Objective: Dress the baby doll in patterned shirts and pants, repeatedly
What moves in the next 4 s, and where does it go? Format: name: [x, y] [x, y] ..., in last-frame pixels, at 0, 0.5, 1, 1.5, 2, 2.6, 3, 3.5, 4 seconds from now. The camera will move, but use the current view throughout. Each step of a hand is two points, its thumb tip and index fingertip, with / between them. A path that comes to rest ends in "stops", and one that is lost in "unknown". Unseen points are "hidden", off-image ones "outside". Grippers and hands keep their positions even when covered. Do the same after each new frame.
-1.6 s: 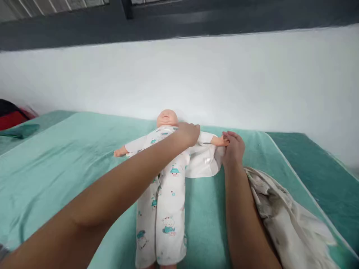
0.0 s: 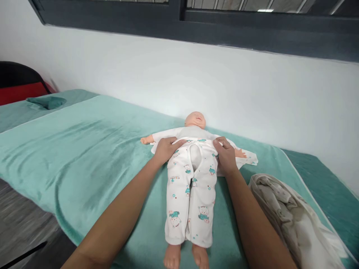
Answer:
white pants with teal print: [191, 183] [190, 182] [187, 179] [189, 178] [187, 184] [188, 193] [189, 196] [187, 238] outside
left hand: [185, 139]/[171, 146] [177, 163]/[176, 151] [177, 148]/[172, 151] [182, 167]/[175, 157] [177, 178]/[172, 168] [179, 216]/[175, 175] [181, 227]/[182, 190] [174, 250]/[177, 218] outside
right hand: [213, 140]/[216, 148] [210, 159]/[214, 162] [207, 161]/[214, 166] [200, 173]/[201, 161] [203, 182]/[206, 178] [193, 234]/[202, 189] [190, 230]/[204, 202] [193, 257]/[191, 245] outside

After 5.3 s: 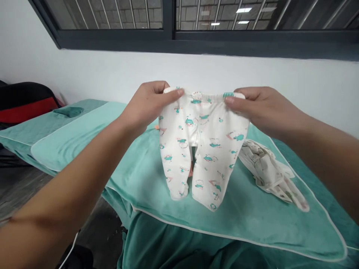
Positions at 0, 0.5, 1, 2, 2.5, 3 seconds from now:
baby doll: [193, 126] [193, 126] [193, 126] [195, 127] [175, 118] [151, 116]
white pants with teal print: [199, 138] [198, 123] [170, 149] [165, 140] stops
left hand: [184, 91]/[169, 102] [205, 140]/[201, 128] [165, 124]/[159, 128] [190, 126]/[190, 129] [168, 110]/[172, 118] [142, 113]/[145, 121]

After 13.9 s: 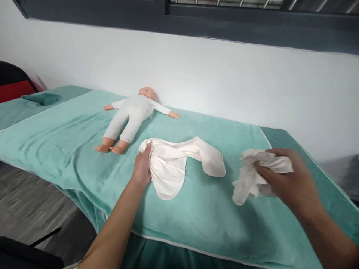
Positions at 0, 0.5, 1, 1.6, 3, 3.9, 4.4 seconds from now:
cream baby wrap shirt: [174, 161] [175, 162] [175, 163] [174, 167] [208, 166] [191, 171] [194, 154]
crumpled cream baby garment: [255, 173] [260, 199] [269, 209] [287, 206] stops
left hand: [153, 142]/[156, 143] [159, 147]/[158, 144] [160, 148]/[158, 144] [186, 151]/[182, 133] [160, 128]/[158, 124] [178, 149]/[174, 139] [182, 133]/[178, 124]
right hand: [260, 162]/[268, 155] [251, 189]/[255, 177] [259, 195]/[262, 189] [190, 143]/[184, 137] [270, 137]/[259, 135] [196, 151]/[205, 142] [202, 141]/[210, 130]

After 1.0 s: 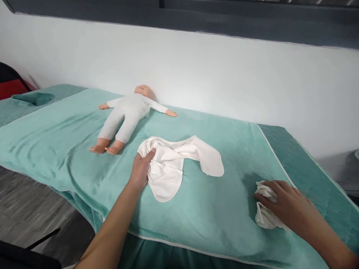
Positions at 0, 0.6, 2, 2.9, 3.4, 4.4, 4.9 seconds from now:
cream baby wrap shirt: [173, 162] [171, 169] [207, 167] [189, 170] [192, 152] [193, 151] [193, 154]
crumpled cream baby garment: [268, 207] [285, 204] stops
left hand: [156, 148]/[155, 144] [181, 151]/[177, 133] [155, 127]/[153, 124] [176, 148]/[171, 138] [180, 132]/[176, 123] [183, 131]/[178, 124] [182, 131]/[178, 125]
right hand: [258, 193]/[260, 187] [187, 143]/[180, 137] [269, 135]/[257, 134] [194, 150]/[203, 141] [200, 140]/[208, 129] [202, 134]/[208, 128] [187, 136]/[192, 130]

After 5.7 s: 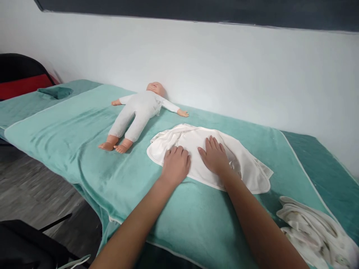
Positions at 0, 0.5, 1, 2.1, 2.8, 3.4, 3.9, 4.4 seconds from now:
cream baby wrap shirt: [202, 157] [202, 154] [206, 156] [207, 158] stops
left hand: [189, 155]/[186, 157] [185, 167]/[181, 172] [184, 167]/[180, 173] [168, 152]/[171, 152] [151, 128]/[157, 130] [170, 137]/[170, 135] [164, 134]/[164, 135] [163, 134]/[164, 136]
right hand: [200, 147]/[207, 138] [207, 176]/[209, 164] [227, 179]/[234, 192] [191, 151]/[197, 141] [191, 151]/[196, 141] [185, 147]/[190, 137] [177, 141]/[182, 132] [194, 140]/[200, 132]

